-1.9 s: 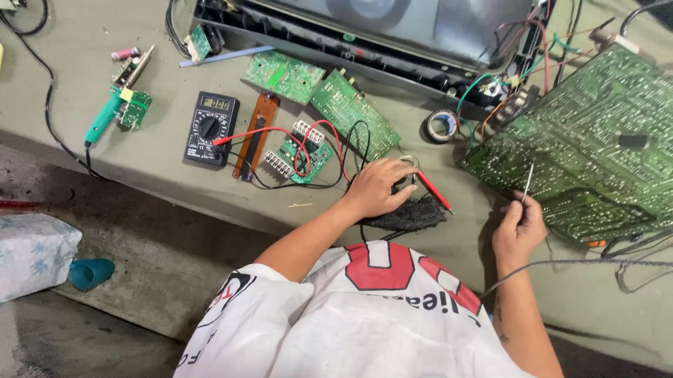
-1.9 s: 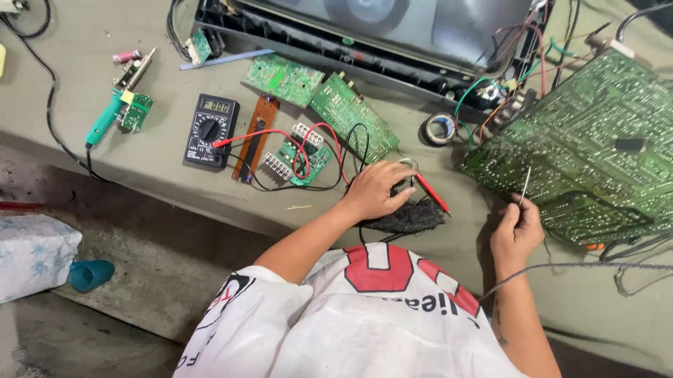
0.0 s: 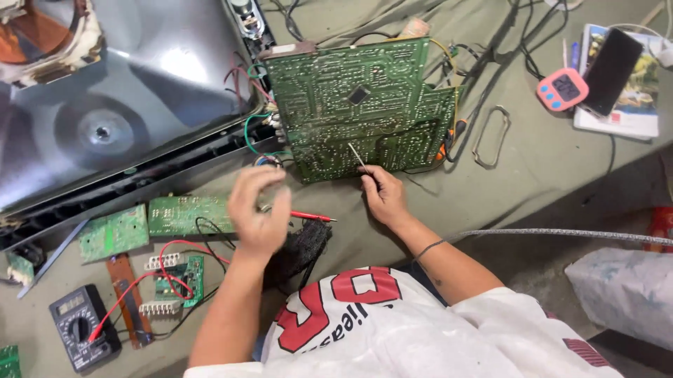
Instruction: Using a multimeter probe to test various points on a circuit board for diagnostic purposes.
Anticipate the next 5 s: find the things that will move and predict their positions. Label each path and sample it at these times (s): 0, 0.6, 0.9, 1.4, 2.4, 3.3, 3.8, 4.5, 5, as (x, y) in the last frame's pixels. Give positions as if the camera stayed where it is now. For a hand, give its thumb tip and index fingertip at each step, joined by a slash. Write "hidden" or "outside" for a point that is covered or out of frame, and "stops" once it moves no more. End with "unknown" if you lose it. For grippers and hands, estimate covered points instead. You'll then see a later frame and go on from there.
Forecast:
thin metal tool with red band: (364, 165) (362, 160) (358, 161) (349, 166) (346, 166) (346, 167) (337, 172) (330, 189) (325, 190)
left hand: (283, 190)/(284, 181) (308, 190)/(305, 187) (309, 192)/(305, 188) (309, 193)/(305, 188) (309, 195)/(306, 190) (309, 194)/(305, 189) (310, 193)/(306, 189) (227, 243)/(221, 236) (209, 272)/(205, 267)

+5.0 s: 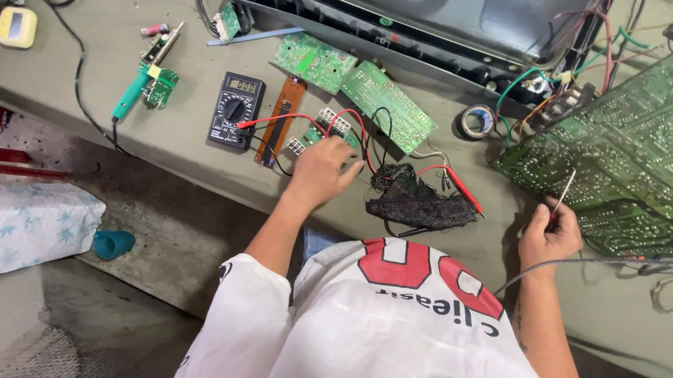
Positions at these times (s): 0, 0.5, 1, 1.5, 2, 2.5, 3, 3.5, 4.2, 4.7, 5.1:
thin metal tool with red band: (559, 202) (546, 206) (536, 200) (510, 207) (498, 204) stops
black mesh cloth: (419, 204) (421, 208) (411, 202) (405, 176) (384, 20) (396, 94) stops
red multimeter probe: (464, 190) (464, 190) (464, 190) (464, 190) (456, 182) (451, 189) (528, 217) (587, 254) (621, 251) (560, 218) (539, 209)
left hand: (363, 162)/(356, 153) (407, 192)/(408, 169) (406, 199)/(419, 175) (410, 151)/(427, 141) (396, 76)/(390, 40) (393, 177)/(398, 161) (415, 179)/(418, 177) (448, 222)/(436, 215) (423, 195)/(422, 178) (443, 214)/(443, 202) (428, 204)/(425, 191)
right hand: (546, 208)/(549, 199) (544, 206)/(548, 201) (538, 204)/(542, 199) (537, 205)/(542, 200) (473, 204)/(481, 193) (463, 202)/(465, 190) (531, 224)/(536, 217) (572, 251)/(587, 260) (619, 255)/(631, 263) (548, 234)/(554, 220) (537, 227)/(541, 211)

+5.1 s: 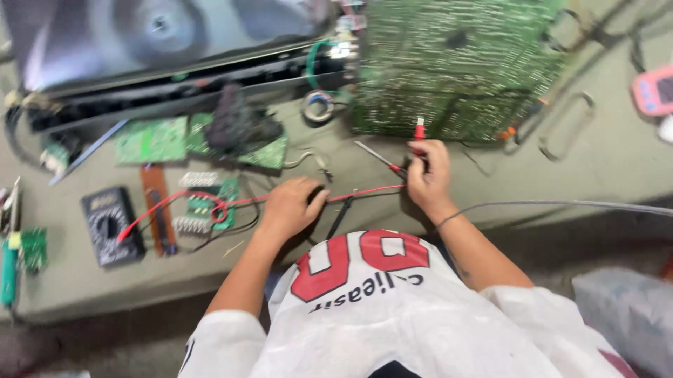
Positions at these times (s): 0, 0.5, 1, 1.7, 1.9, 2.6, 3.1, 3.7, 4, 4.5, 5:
red multimeter probe: (419, 140) (418, 145) (412, 147) (406, 138) stops
black multimeter probe: (341, 215) (340, 203) (350, 205) (365, 137) (361, 134) (365, 131) (379, 132) stops
left hand: (328, 194)/(322, 184) (344, 222)/(334, 209) (354, 211)/(346, 195) (366, 143)/(365, 129) (363, 138)/(365, 120) (361, 139)/(375, 118) (371, 142)/(387, 119) stops
right hand: (419, 157)/(411, 144) (419, 157)/(422, 135) (410, 155)/(414, 135) (403, 145)/(406, 125) (402, 143)/(403, 124) stops

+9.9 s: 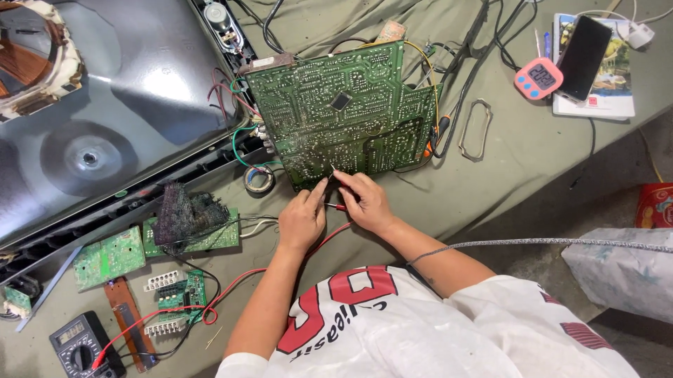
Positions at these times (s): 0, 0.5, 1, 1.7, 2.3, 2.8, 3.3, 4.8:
red multimeter probe: (343, 183) (343, 183) (341, 184) (338, 187) (334, 187) (335, 187) (338, 187) (325, 186)
black multimeter probe: (327, 188) (325, 187) (320, 189) (319, 189) (314, 187) (312, 188) (315, 188) (306, 192)
left hand: (321, 197)/(326, 180) (321, 197)/(326, 180) (318, 197)/(322, 179) (317, 197)/(320, 179) (312, 194)/(314, 176) (311, 194)/(312, 175) (313, 195)/(313, 176) (308, 194)/(307, 179)
right hand: (342, 188)/(334, 173) (342, 190)/(333, 176) (339, 189)/(331, 175) (338, 192)/(328, 178) (337, 193)/(328, 180) (336, 193)/(327, 180) (337, 191)/(327, 177) (328, 192)/(318, 180)

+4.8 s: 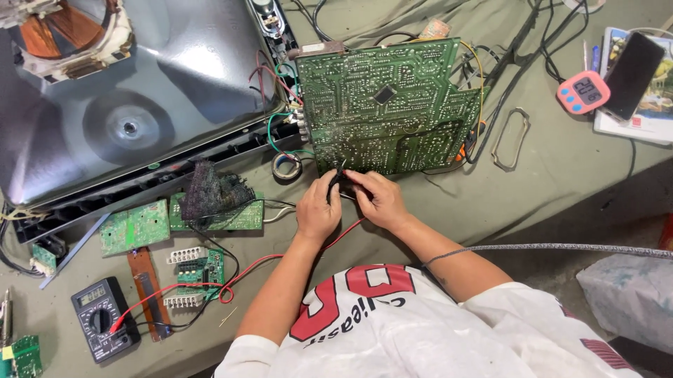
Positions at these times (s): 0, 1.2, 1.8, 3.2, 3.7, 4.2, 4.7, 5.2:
red multimeter probe: (353, 180) (353, 179) (355, 177) (357, 178) (375, 186) (375, 182) stops
black multimeter probe: (333, 184) (335, 185) (334, 183) (334, 182) (331, 186) (348, 182) (344, 187) (342, 187)
left hand: (335, 186)/(335, 171) (337, 186)/(339, 173) (336, 187)/(337, 172) (335, 186)/(337, 172) (334, 188)/(335, 173) (349, 184)/(352, 170) (347, 188)/(348, 174) (345, 188)/(346, 174)
right hand: (356, 186)/(347, 173) (356, 186)/(347, 175) (357, 184)/(350, 173) (358, 184)/(351, 171) (372, 193)/(367, 178) (377, 194)/(371, 181) stops

